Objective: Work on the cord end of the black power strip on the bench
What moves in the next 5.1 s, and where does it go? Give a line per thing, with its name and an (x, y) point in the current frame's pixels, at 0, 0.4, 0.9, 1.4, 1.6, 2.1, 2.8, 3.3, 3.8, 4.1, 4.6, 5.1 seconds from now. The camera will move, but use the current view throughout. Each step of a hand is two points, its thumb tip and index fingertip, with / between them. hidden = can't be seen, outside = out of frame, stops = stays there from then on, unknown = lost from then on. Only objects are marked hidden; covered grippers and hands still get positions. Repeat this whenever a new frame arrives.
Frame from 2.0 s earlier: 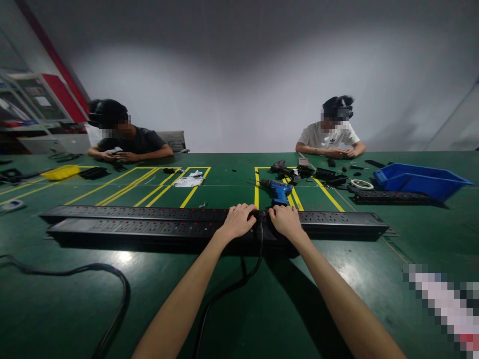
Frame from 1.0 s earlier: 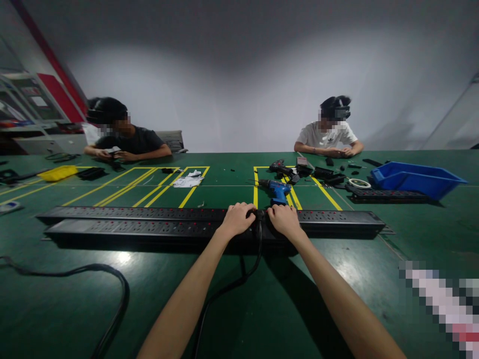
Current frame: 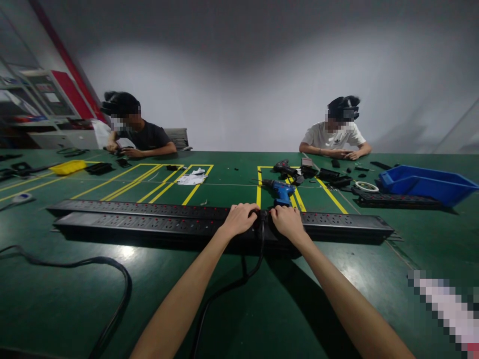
right hand: (273, 209)/(277, 213) (274, 210)/(277, 213) (274, 209)/(277, 213) (273, 210)/(277, 213) (273, 211)/(273, 211) (260, 224)/(262, 212) (257, 219)/(262, 212) (258, 216)/(261, 213) (261, 211)/(259, 212) (260, 214)/(260, 211) (262, 219)/(264, 212) (255, 218)/(264, 214)

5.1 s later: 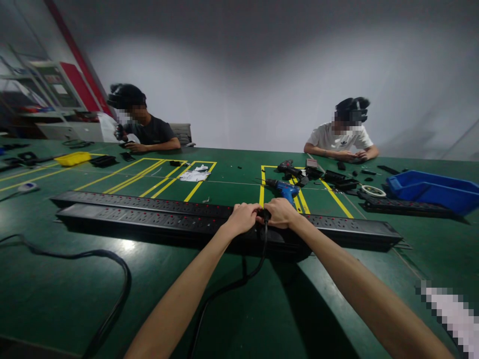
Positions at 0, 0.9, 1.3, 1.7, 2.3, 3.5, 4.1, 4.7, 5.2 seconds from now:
black power plug with cord: (264, 214) (265, 214) (264, 214) (268, 214) (276, 215) (296, 235) stops
left hand: (256, 211)/(262, 209) (256, 210)/(262, 210) (256, 211)/(261, 210) (255, 211)/(261, 210) (256, 210)/(262, 211) (261, 210)/(261, 208) (262, 209)/(255, 210) (253, 208)/(248, 209) (251, 208)/(246, 209)
right hand: (258, 218)/(268, 214) (261, 215)/(268, 213) (261, 215)/(268, 213) (262, 212)/(269, 211) (274, 219)/(272, 209) (393, 230)/(402, 229) (383, 228)/(389, 224) (384, 229)/(387, 226) (379, 225)/(382, 225)

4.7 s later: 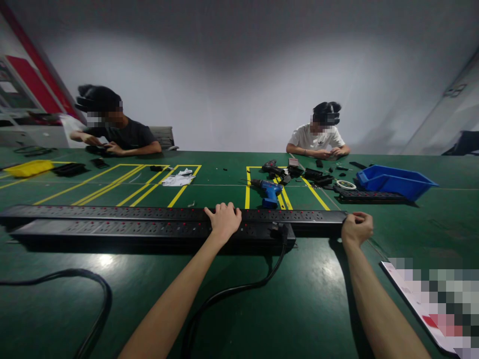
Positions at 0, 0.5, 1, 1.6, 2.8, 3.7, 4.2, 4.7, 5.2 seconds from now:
black power plug with cord: (279, 230) (279, 230) (279, 230) (279, 230) (279, 230) (246, 208) stops
left hand: (238, 208)/(234, 209) (236, 208)/(232, 210) (237, 207)/(235, 211) (236, 207)/(234, 210) (279, 246)/(289, 238) (250, 210)/(254, 201) (251, 211)/(253, 201) (252, 212)/(256, 206) (252, 214)/(252, 204)

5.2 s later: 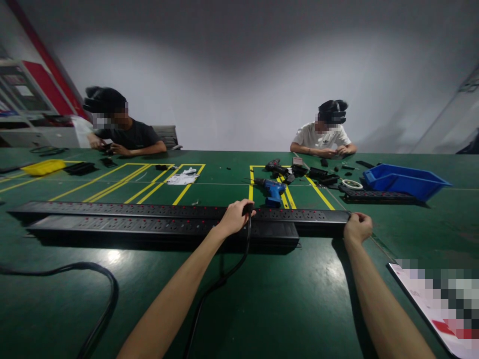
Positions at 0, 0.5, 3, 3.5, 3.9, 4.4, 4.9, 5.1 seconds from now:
left hand: (255, 212)/(254, 202) (255, 212)/(255, 203) (248, 214)/(250, 208) (245, 209)/(244, 211) (243, 210)/(243, 211) (241, 211)/(239, 212) (245, 210)/(246, 204) (246, 210)/(246, 198)
right hand: (355, 215)/(355, 214) (355, 215)/(354, 214) (238, 189)/(243, 201) unknown

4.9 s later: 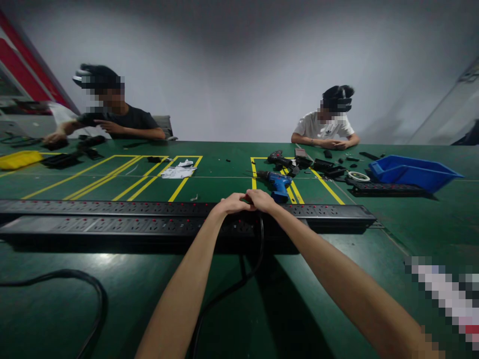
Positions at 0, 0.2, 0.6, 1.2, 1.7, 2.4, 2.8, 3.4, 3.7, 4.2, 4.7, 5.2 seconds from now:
right hand: (249, 194)/(247, 200) (256, 184)/(248, 188) (275, 190)/(269, 189) (269, 204)/(264, 204) (268, 209)/(262, 205) (268, 209)/(263, 205) (269, 209)/(263, 206) (269, 209)/(263, 206) (268, 212)/(262, 206) (262, 219)/(262, 209) (258, 216)/(262, 208) (258, 215)/(261, 207)

